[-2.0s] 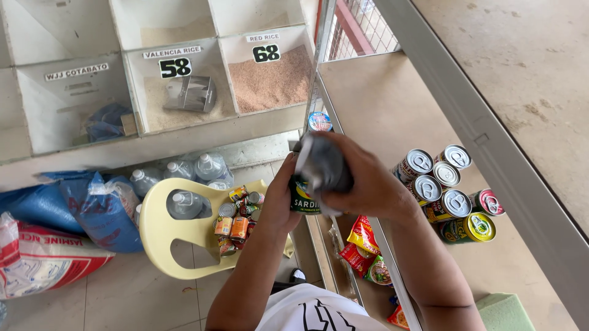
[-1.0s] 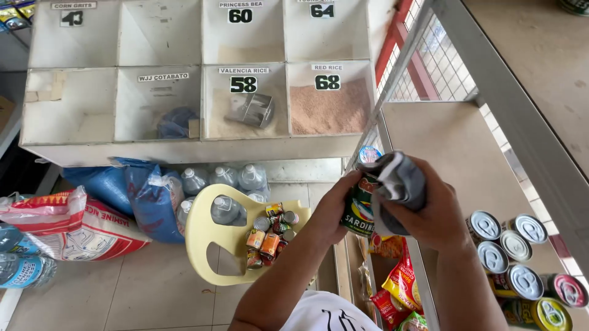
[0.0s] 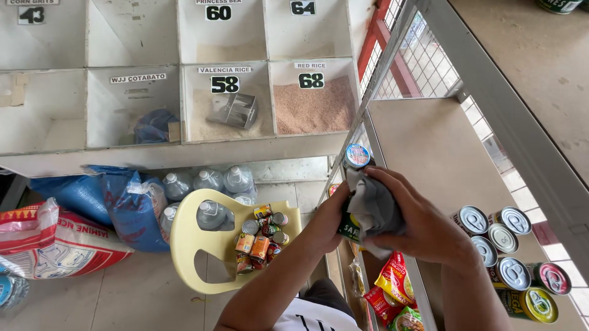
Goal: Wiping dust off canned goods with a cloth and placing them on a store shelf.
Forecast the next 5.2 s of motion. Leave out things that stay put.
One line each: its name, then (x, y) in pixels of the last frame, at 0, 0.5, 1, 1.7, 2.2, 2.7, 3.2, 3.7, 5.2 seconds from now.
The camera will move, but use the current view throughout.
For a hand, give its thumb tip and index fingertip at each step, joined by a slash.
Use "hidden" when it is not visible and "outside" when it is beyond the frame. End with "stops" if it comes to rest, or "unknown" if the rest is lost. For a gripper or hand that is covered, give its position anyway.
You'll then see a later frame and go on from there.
green sardine can: (352, 217) (345, 219) (339, 201) (334, 207) (358, 217) (346, 209) (343, 215) (343, 208) (350, 214)
grey cloth: (373, 208) (372, 206) (393, 185) (366, 207) (393, 190) (374, 213) (388, 194) (377, 203) (378, 212)
left hand: (350, 178)/(363, 188) (338, 184)/(350, 192) (322, 171)/(345, 178) (329, 176)/(343, 172) (353, 256)/(364, 181) (351, 243)/(360, 177) (339, 252)/(350, 185) (337, 236)/(343, 178) (345, 241)/(361, 184)
right hand: (367, 239)/(373, 168) (361, 230)/(367, 171) (373, 194)/(396, 156) (348, 225)/(365, 170) (378, 208)/(381, 172) (352, 242)/(372, 163) (372, 201)/(402, 161) (355, 217)/(368, 159) (364, 239)/(369, 178)

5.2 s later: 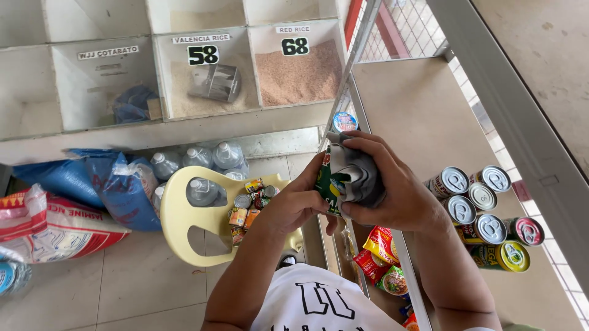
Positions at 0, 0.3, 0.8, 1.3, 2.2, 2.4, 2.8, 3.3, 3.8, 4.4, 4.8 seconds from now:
green sardine can: (330, 182) (335, 184) (323, 197) (335, 187) (334, 190) (323, 187) (326, 185) (341, 188) (328, 179) (336, 172) (335, 178)
grey cloth: (357, 177) (367, 170) (348, 187) (369, 160) (367, 178) (354, 190) (357, 192) (381, 163) (359, 192) (371, 162) (370, 169)
left hand: (326, 209)/(341, 150) (326, 215)/(339, 156) (317, 221)/(330, 165) (325, 220)/(337, 158) (326, 211)/(340, 157) (325, 211)/(339, 159) (325, 213)/(343, 162) (325, 216)/(343, 163) (327, 213)/(338, 155) (335, 213)/(338, 149) (335, 219)/(336, 150)
right hand: (345, 205)/(347, 143) (357, 201)/(353, 137) (348, 220)/(338, 154) (359, 181)/(367, 130) (356, 191)/(355, 144) (356, 209)/(346, 154) (359, 209)/(351, 157) (366, 175)/(376, 132) (348, 213)/(356, 144) (373, 165)/(392, 127) (351, 174)/(363, 132)

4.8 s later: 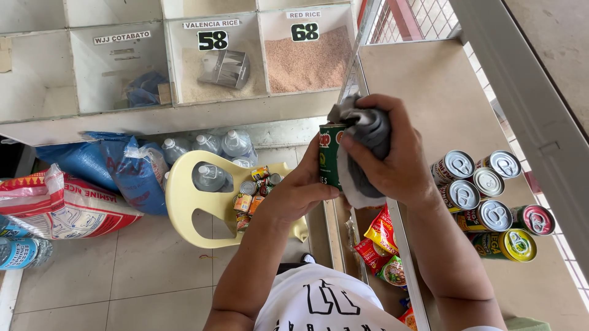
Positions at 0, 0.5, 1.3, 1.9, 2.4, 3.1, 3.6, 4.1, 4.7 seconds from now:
green sardine can: (332, 157) (334, 166) (323, 155) (319, 153) (321, 154) (324, 156) (334, 164) (336, 162) (340, 169)
grey cloth: (364, 145) (360, 162) (352, 158) (349, 159) (366, 144) (358, 150) (362, 150) (363, 147) (376, 151)
left hand: (331, 198)/(335, 129) (338, 208)/(340, 134) (322, 196)/(324, 129) (321, 187)/(322, 126) (322, 188)/(318, 127) (332, 194)/(331, 135) (330, 205)/(343, 141) (329, 195)/(345, 132) (320, 197)/(350, 139)
right hand: (346, 151)/(358, 106) (348, 188)/(350, 118) (342, 178)/(342, 107) (339, 189)/(336, 117) (353, 139)/(354, 91) (333, 152)/(343, 105) (342, 168)/(340, 111) (335, 165)/(352, 93) (354, 150)/(364, 101)

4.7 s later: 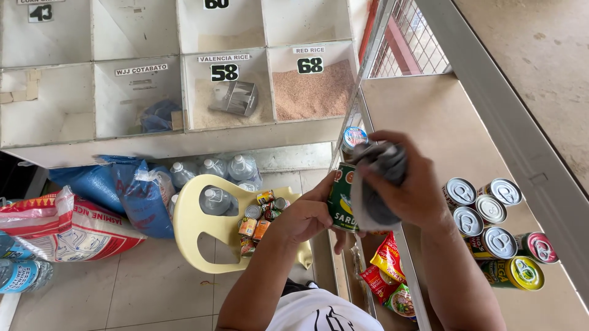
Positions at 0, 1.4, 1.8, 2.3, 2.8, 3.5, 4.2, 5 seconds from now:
green sardine can: (344, 197) (338, 202) (341, 203) (347, 197) (338, 190) (334, 179) (348, 185) (342, 194)
grey cloth: (378, 180) (362, 187) (364, 194) (374, 167) (363, 181) (363, 187) (387, 159) (384, 180)
left hand: (325, 223)/(353, 168) (315, 223)/(347, 171) (331, 232)/(354, 174) (341, 232)/(357, 171) (338, 228)/(347, 164) (343, 212)/(339, 151) (343, 219)/(352, 164) (331, 195)/(343, 163)
right hand: (358, 179)/(367, 134) (349, 219)/(345, 150) (351, 218)/(345, 163) (353, 178)/(361, 132) (345, 190)/(355, 131) (343, 208)/(346, 139) (390, 154)/(384, 122) (356, 194)/(371, 133)

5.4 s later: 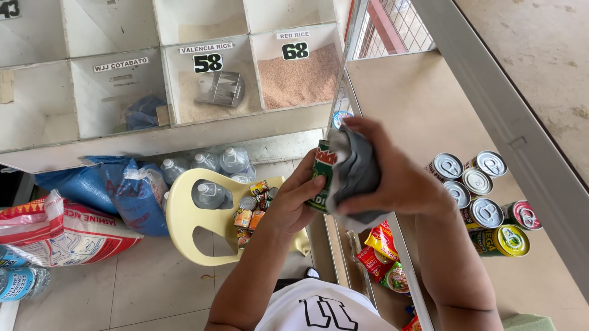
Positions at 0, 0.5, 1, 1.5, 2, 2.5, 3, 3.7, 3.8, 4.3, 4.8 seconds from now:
green sardine can: (323, 177) (323, 181) (331, 179) (334, 167) (329, 168) (329, 171) (330, 166) (326, 170) (323, 168) (325, 174) (328, 184)
grey cloth: (355, 175) (356, 177) (370, 155) (399, 144) (366, 144) (365, 162) (393, 128) (364, 154) (343, 179) (384, 137) (354, 175)
left hand: (321, 180)/(329, 145) (321, 180)/(328, 146) (322, 176)/(330, 143) (328, 176)/(340, 151) (318, 157)/(340, 148) (325, 157)/(342, 150) (319, 160)/(336, 148) (316, 158)/(335, 155) (319, 160)/(337, 155) (307, 160)/(331, 152) (320, 163)/(339, 158)
right hand: (340, 203)/(351, 113) (337, 209)/(342, 129) (343, 181)/(358, 114) (379, 146)/(405, 101) (346, 149)/(367, 99) (345, 180)/(347, 129) (391, 129)/(413, 90) (347, 175)/(355, 127) (339, 211)/(339, 133) (368, 157)/(394, 100) (339, 202)/(344, 138)

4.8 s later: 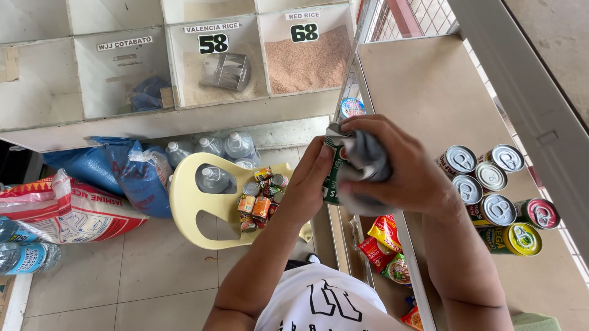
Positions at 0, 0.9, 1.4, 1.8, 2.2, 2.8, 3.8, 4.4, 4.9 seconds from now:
green sardine can: (334, 172) (336, 164) (334, 167) (334, 154) (331, 163) (332, 126) outside outside outside
grey cloth: (362, 163) (370, 151) (358, 160) (406, 117) (354, 162) (418, 130) (374, 196) (378, 196) (375, 200)
left hand: (326, 150)/(347, 145) (331, 146)/(354, 138) (337, 160)/(352, 135) (314, 139)/(333, 133) (321, 156)/(329, 132) (343, 127)/(335, 105) outside outside outside
right hand: (345, 192)/(352, 123) (356, 169)/(352, 117) (351, 199)/(349, 122) (401, 114)/(413, 83) (338, 173)/(345, 121) (399, 112)/(405, 103) (353, 188)/(354, 184) stops

